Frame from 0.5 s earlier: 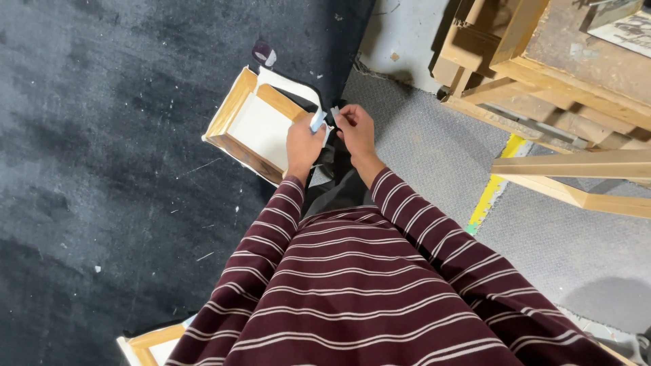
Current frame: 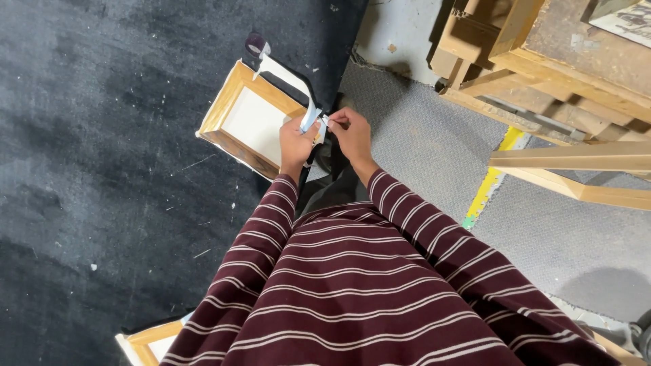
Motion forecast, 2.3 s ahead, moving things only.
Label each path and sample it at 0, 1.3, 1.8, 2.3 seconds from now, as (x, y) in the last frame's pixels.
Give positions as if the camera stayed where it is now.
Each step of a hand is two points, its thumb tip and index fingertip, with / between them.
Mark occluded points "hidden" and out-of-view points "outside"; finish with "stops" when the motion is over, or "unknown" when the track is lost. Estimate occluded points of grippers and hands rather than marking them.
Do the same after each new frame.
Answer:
white and light blue canvas strip: (308, 104) (305, 106) (294, 102) (288, 104)
left hand: (317, 121)/(315, 118) (315, 122)/(314, 123) (308, 119)/(306, 121) (304, 119)/(301, 120)
right hand: (330, 124)/(329, 120) (328, 130)/(330, 125) (322, 138)/(322, 133) (320, 139)/(322, 136)

